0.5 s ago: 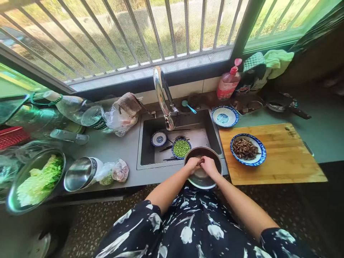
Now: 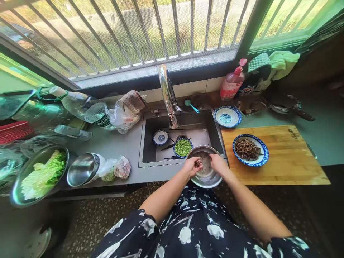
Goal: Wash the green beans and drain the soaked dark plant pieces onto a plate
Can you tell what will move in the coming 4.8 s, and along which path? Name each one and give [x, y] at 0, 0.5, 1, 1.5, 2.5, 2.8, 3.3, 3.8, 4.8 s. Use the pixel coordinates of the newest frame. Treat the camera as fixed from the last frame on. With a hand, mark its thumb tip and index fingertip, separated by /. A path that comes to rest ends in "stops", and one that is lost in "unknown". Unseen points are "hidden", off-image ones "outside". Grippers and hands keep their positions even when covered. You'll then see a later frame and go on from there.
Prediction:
right hand: [212, 161]/[209, 157] [196, 169]/[196, 163] [199, 166]/[198, 167] [198, 163]/[193, 163] [197, 172]/[194, 170] [194, 171]/[193, 172] [198, 169]/[198, 171] [205, 156]/[203, 156] [201, 165]/[195, 158]

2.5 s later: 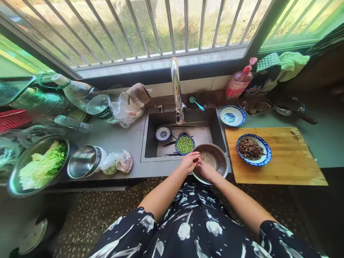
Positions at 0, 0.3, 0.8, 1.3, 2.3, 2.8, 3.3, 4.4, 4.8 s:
right hand: [200, 169]/[196, 166] [197, 168]/[196, 168] [201, 166]/[201, 167] [209, 154]/[207, 154] [205, 161]/[199, 155] [211, 158]/[207, 159] [214, 169]/[209, 171] [220, 185]/[217, 184] [219, 182]/[219, 187]

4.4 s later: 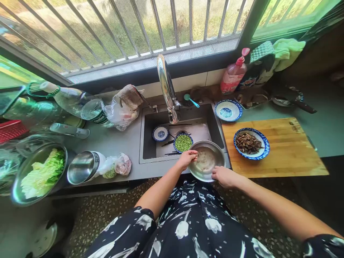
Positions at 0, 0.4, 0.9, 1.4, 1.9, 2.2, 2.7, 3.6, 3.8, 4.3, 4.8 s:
right hand: [218, 181]/[215, 181] [216, 178]/[217, 184] [207, 164]/[202, 163] [204, 168]/[205, 170] [203, 161]/[202, 160] [200, 158]/[201, 157] [203, 155]/[201, 155] unknown

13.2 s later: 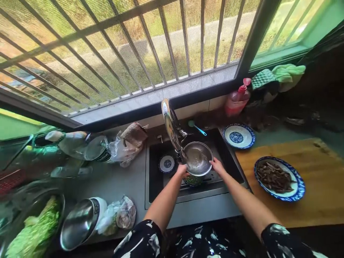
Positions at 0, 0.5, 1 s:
stainless steel bowl: [197, 158] [196, 155] [193, 166]
left hand: [190, 164]/[190, 163] [193, 157]/[189, 153] [181, 166]/[181, 166]

